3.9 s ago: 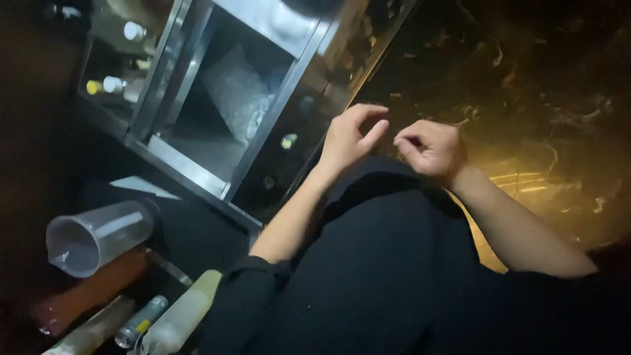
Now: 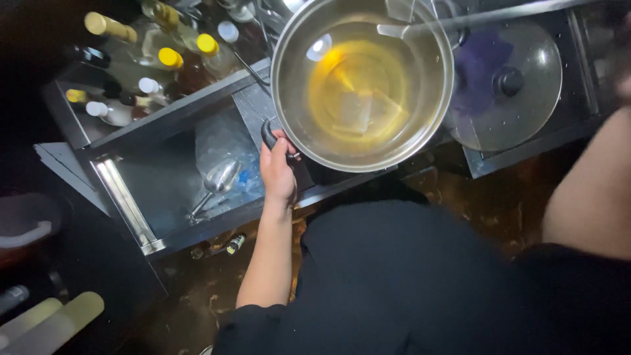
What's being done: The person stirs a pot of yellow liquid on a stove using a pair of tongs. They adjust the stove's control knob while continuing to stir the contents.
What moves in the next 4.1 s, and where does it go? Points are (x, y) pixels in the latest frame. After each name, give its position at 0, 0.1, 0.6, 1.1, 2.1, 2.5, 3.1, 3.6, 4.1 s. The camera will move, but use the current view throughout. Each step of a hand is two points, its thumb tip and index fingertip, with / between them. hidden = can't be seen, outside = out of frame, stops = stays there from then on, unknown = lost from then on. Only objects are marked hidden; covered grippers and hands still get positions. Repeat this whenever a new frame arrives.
long metal tongs: (498, 17) (499, 70) (471, 152) (465, 177) (467, 188) (437, 140) (429, 148) (450, 182) (448, 129)
right hand: (580, 82)/(605, 40) (600, 89)/(587, 71) (479, 158)/(479, 157) (474, 193)/(464, 182) (478, 192)/(463, 192) (442, 148)/(441, 140) (419, 143)/(410, 142) (451, 189)/(449, 181) (454, 131)/(443, 130)

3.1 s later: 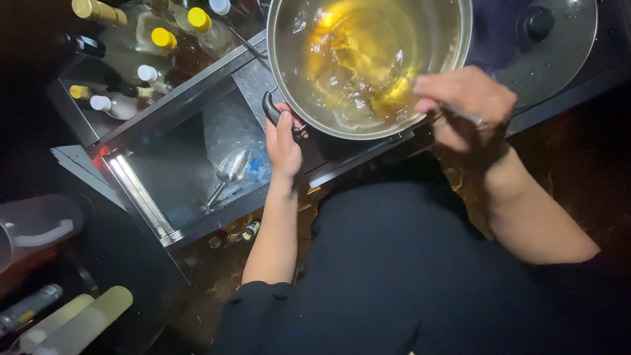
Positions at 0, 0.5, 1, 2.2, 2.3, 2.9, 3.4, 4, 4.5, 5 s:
long metal tongs: (434, 103) (460, 139) (454, 79) (494, 92) (477, 76) (396, 51) (431, 99) (415, 121) (510, 95) (451, 87)
translucent tea bag: hidden hidden hidden (316, 37) (314, 36) (309, 21) (314, 41) (319, 64) stops
left hand: (286, 112)/(292, 114) (287, 114)/(293, 114) (287, 115)/(295, 117) (288, 116)/(297, 120) (288, 115)/(297, 120) (289, 116)/(297, 123) (286, 115)/(296, 125) (286, 114)/(292, 118) (286, 115)/(291, 120) (293, 119)/(299, 130)
right hand: (422, 98)/(413, 99) (461, 146)/(459, 138) (460, 79)/(449, 82) (496, 87)/(492, 97) (504, 65)/(498, 68) (407, 54)/(406, 48) (441, 104)/(438, 96) (398, 117)/(398, 111) (505, 83)/(501, 86) (441, 92)/(436, 82)

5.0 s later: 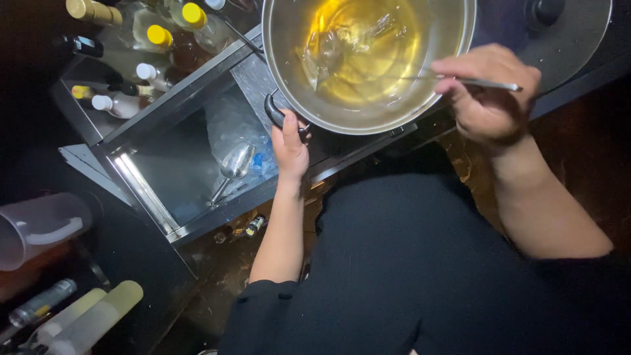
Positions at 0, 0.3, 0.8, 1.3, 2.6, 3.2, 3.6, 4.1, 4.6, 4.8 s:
long metal tongs: (449, 79) (469, 58) (460, 85) (491, 120) (572, 148) outside outside outside outside outside
translucent tea bag: (320, 57) (344, 50) (384, 37) (375, 38) hidden hidden hidden hidden hidden hidden
left hand: (290, 115)/(297, 126) (296, 121)/(304, 131) (296, 122)/(305, 133) (291, 119)/(285, 117) (349, 154)/(360, 158) (539, 165)/(539, 175) (619, 195)/(615, 199) outside outside outside
right hand: (439, 85)/(433, 74) (455, 69)/(451, 53) (456, 121)/(459, 114) (488, 132)/(487, 125) outside outside outside outside outside outside

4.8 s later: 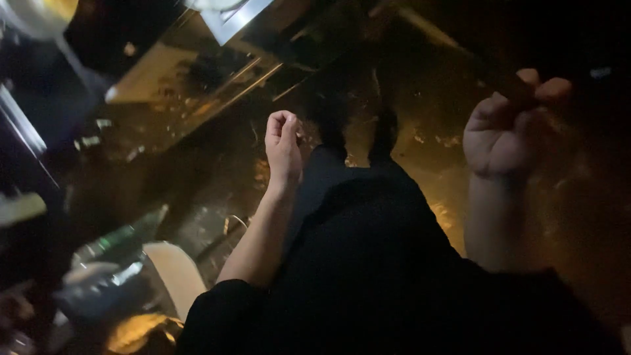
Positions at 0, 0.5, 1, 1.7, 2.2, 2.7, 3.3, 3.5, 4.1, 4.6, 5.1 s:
long metal tongs: (473, 61) (359, 93) outside outside (241, 34) outside (212, 12) (191, 7) outside outside outside
translucent tea bag: hidden hidden hidden outside outside (179, 1) (167, 33) (158, 24) (153, 12) (177, 4) (191, 1)
translucent tea bag: hidden hidden hidden hidden hidden (178, 43) (145, 46) (143, 40) (135, 24) (122, 10) (116, 1)
left hand: (290, 118)/(292, 122) (247, 124)/(247, 125) (218, 143)/(220, 144) (222, 125)/(222, 126) (183, 94)/(192, 92) (183, 88)/(191, 87) (182, 85)/(192, 85) (187, 89)/(195, 86) (185, 89)/(195, 86) (183, 86)/(194, 84) (175, 90)/(186, 87)
right hand: (532, 109)/(553, 87) (386, 90)/(386, 88) (420, 1)/outside outside (231, 36)/(234, 34) outside (207, 19)/(207, 19) (189, 13)/(191, 13) outside outside outside

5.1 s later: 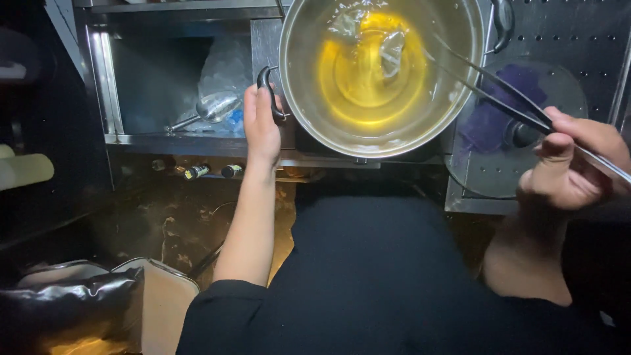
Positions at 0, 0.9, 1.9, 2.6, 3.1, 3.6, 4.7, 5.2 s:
long metal tongs: (532, 116) (525, 122) (490, 84) (485, 117) (476, 83) (484, 33) (456, 98) (401, 107)
translucent tea bag: (391, 53) (407, 73) (389, 103) (380, 108) (354, 90) (352, 67) (317, 75) hidden
translucent tea bag: (345, 25) (374, 33) (374, 33) (354, 45) (342, 53) (353, 39) (325, 67) hidden
left hand: (261, 92)/(270, 89) (353, 170)/(356, 176) (357, 171)/(359, 171) (313, 155)/(318, 153) (300, 157)/(304, 153) (277, 114)/(266, 99) (293, 114)/(299, 117) (342, 178)/(339, 164)
right hand: (563, 129)/(560, 121) (549, 132)/(548, 124) (491, 89)/(488, 77) (482, 120)/(480, 109) (497, 75)/(497, 67) (525, 23)/outside (467, 99)/(468, 91) (417, 107)/(414, 115)

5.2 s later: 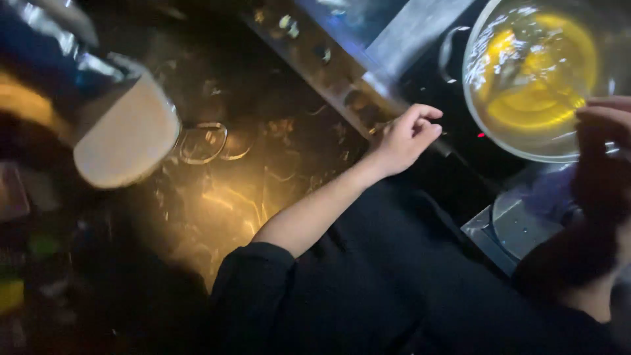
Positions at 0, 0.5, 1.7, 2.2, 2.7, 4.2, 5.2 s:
long metal tongs: (577, 102) hidden (583, 142) (584, 137) (622, 157) outside (611, 124)
translucent tea bag: hidden hidden (496, 93) (507, 88) (529, 103) (595, 85) (556, 56)
translucent tea bag: hidden hidden (588, 66) (603, 79) (612, 87) hidden hidden
left hand: (437, 128)/(438, 116) (428, 160)/(430, 148) (445, 58)/(445, 73) (450, 82)/(445, 69) (455, 86)/(448, 64) (451, 84)/(445, 63) (448, 79)/(442, 59)

